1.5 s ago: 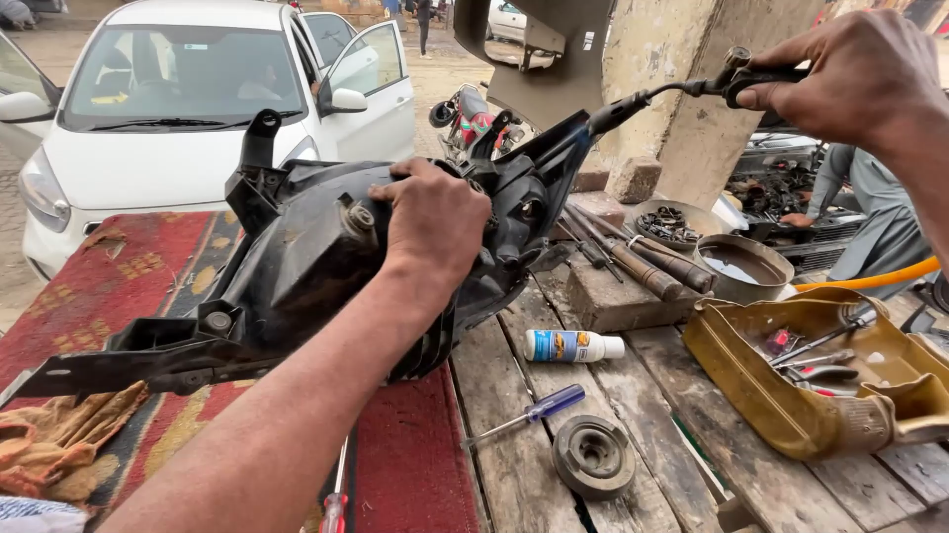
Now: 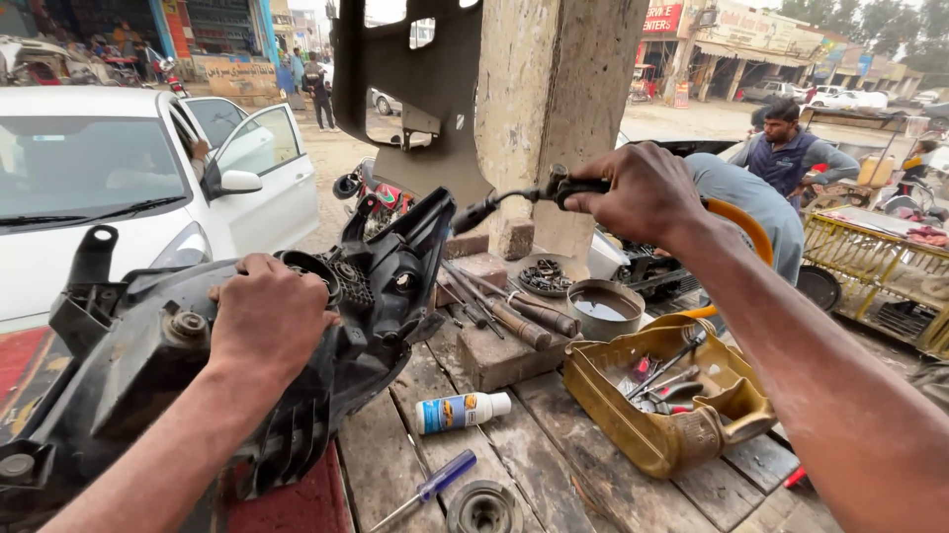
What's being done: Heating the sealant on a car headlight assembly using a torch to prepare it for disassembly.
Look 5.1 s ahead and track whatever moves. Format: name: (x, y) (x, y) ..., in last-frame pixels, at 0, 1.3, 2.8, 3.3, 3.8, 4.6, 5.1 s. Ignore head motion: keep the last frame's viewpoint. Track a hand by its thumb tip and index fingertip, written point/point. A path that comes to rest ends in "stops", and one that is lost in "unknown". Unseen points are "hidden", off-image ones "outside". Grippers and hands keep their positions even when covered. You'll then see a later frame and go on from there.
gas torch with orange hose: (555, 188) (549, 217) (458, 346) (388, 379) (397, 388) (496, 342) (541, 298)
left hand: (331, 317)/(291, 291) (339, 320)/(301, 300) (331, 319)/(291, 295) (290, 298)/(291, 302) stops
right hand: (575, 206)/(568, 184) (567, 230)/(562, 203) (488, 354)/(465, 326) (408, 396)/(397, 369) (418, 402)/(407, 379) (523, 353)/(503, 332) (569, 310)/(552, 287)

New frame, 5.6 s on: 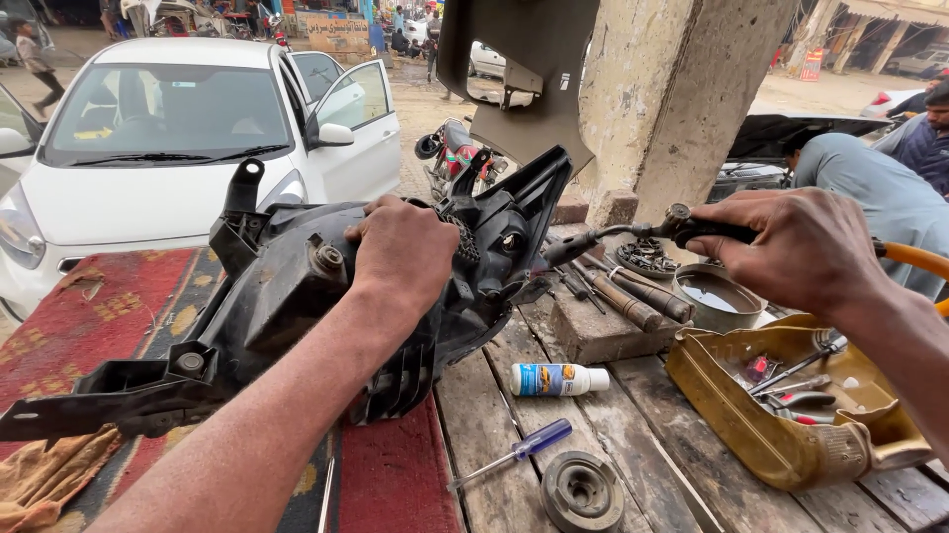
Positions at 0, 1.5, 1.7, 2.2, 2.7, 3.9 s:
black car headlight assembly: (319, 303) (357, 283) (353, 278) (351, 270) (355, 274) (360, 281)
gas torch with orange hose: (676, 225) (644, 118) (614, 115) (537, 100) (493, 77) (370, 70)
left hand: (409, 249)/(412, 249) (472, 259)/(459, 236) (471, 257)/(458, 234) (477, 254)/(456, 227) (472, 247)/(457, 226) (475, 254)/(466, 234)
right hand: (696, 242)/(689, 214) (661, 131)/(657, 113) (629, 128)/(627, 112) (553, 112)/(550, 96) (514, 90)/(505, 66) (401, 87)/(376, 51)

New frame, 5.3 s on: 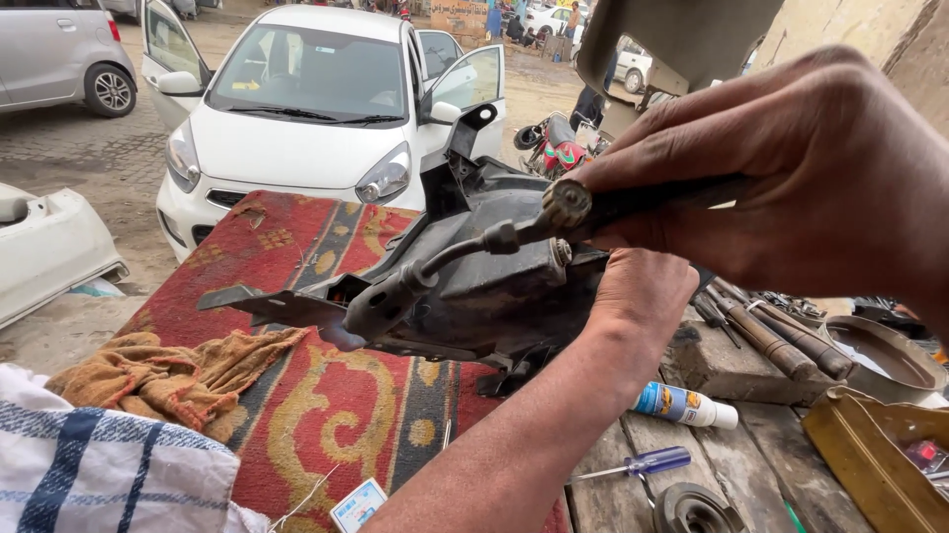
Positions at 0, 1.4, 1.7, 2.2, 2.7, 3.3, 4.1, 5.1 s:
black car headlight assembly: (497, 289) (500, 285) (499, 273) (500, 271) (495, 271) (494, 274) (488, 279) (481, 275)
gas torch with orange hose: (565, 212) (619, 160) (580, 128) (637, 58) (676, 87) (753, 133) (859, 169) outside
left hand: (643, 290)/(656, 294) (639, 270)/(629, 238) (630, 265)/(623, 238) (628, 266)/(620, 244) (634, 265)/(622, 240) (635, 266)/(620, 241) (634, 272)/(623, 251) (603, 269)/(598, 258)
right hand: (589, 231)/(580, 173) (647, 186)/(644, 118) (611, 154)/(600, 101) (670, 78)/(656, 34) (703, 109)/(691, 68) (772, 151)/(764, 119) (878, 188)/(876, 166) outside

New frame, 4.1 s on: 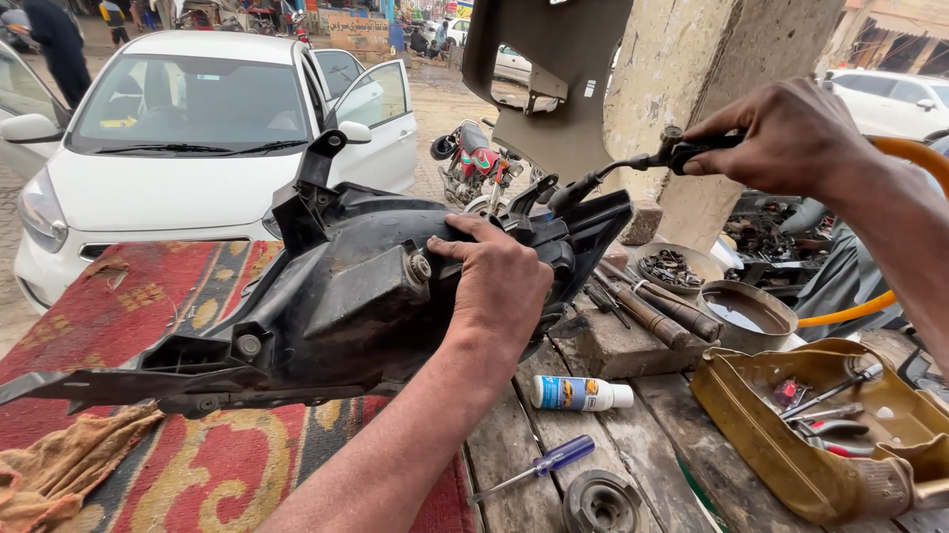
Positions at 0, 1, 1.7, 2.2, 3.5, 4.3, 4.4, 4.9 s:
black car headlight assembly: (368, 296) (360, 294) (350, 301) (349, 302) (359, 300) (354, 303) stops
gas torch with orange hose: (670, 151) (793, 186) (733, 251) (692, 299) (566, 380) (471, 429) (470, 429) (479, 424)
left hand: (505, 268)/(495, 249) (478, 269)/(475, 259) (454, 252)/(457, 247) (442, 248)/(443, 242) (437, 239)/(428, 244) (432, 236)/(430, 242) stops
right hand: (685, 165)/(683, 147) (804, 204)/(822, 171) (756, 270)/(748, 241) (715, 316)/(705, 283) (581, 404)/(572, 367) (479, 446)/(472, 413) (478, 445)/(472, 412) (490, 443)/(485, 409)

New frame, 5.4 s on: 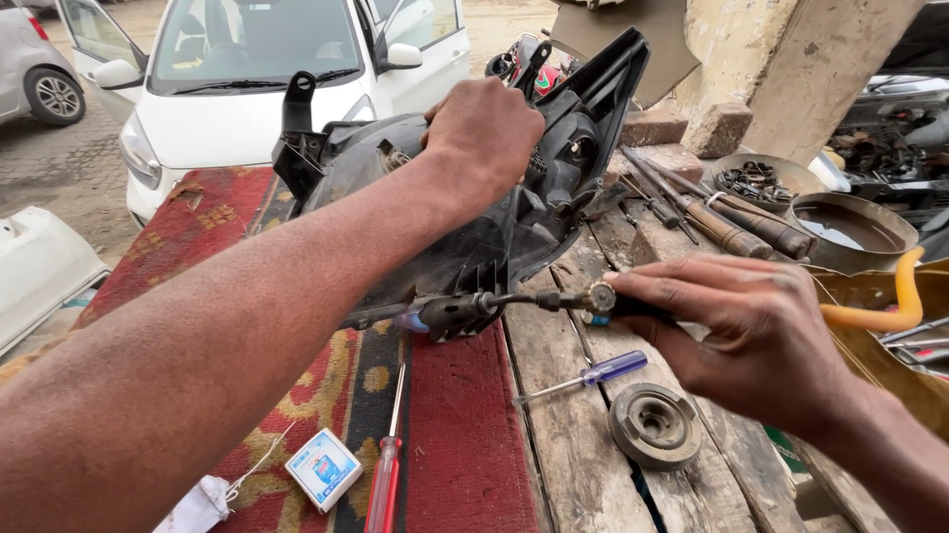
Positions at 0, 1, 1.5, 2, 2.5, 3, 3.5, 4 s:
gas torch with orange hose: (599, 299) (720, 231) (786, 183) (801, 116) (855, 24) outside outside outside
left hand: (482, 143)/(481, 143) (476, 139)/(478, 157) (494, 149)/(486, 154) (493, 146)/(482, 151) (496, 144)/(483, 143) (493, 145)/(490, 143) (499, 154)/(494, 142) (505, 142)/(494, 122)
right hand: (611, 325)/(606, 291) (754, 240)/(735, 212) (807, 201)/(810, 168) (825, 127)/(825, 95) (866, 37)/(888, 5) outside outside outside

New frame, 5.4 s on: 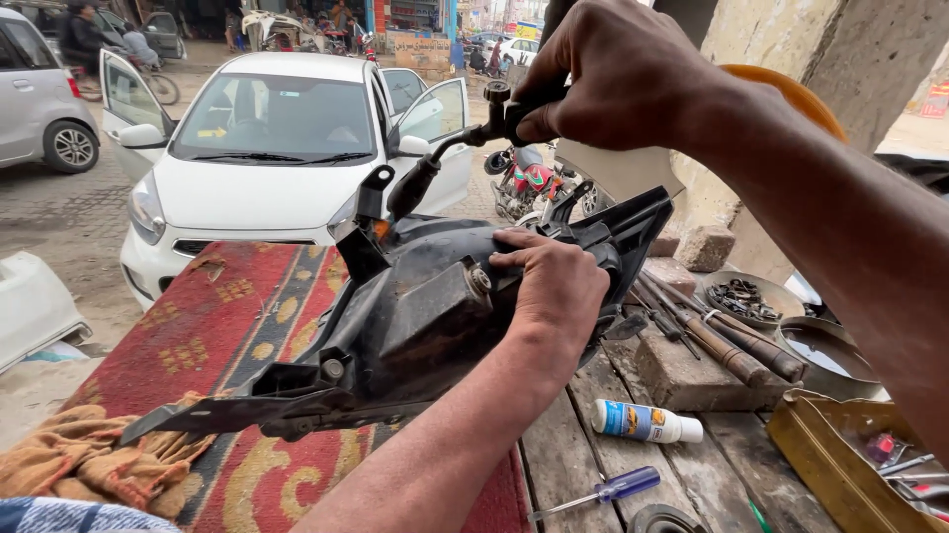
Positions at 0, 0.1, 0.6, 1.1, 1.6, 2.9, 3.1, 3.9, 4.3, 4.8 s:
gas torch with orange hose: (498, 117) (490, 125) (469, 154) (422, 208) (470, 153) (634, 150) (660, 161) (773, 149) (832, 170) (830, 213)
right hand: (519, 134)/(508, 98) (512, 141)/(500, 107) (501, 168)/(485, 136) (464, 218)/(436, 190) (503, 165)/(481, 129) (646, 164)/(645, 142) (676, 172)/(674, 155) (788, 160)/(789, 143) (839, 184)/(853, 162) (851, 230)/(851, 202)

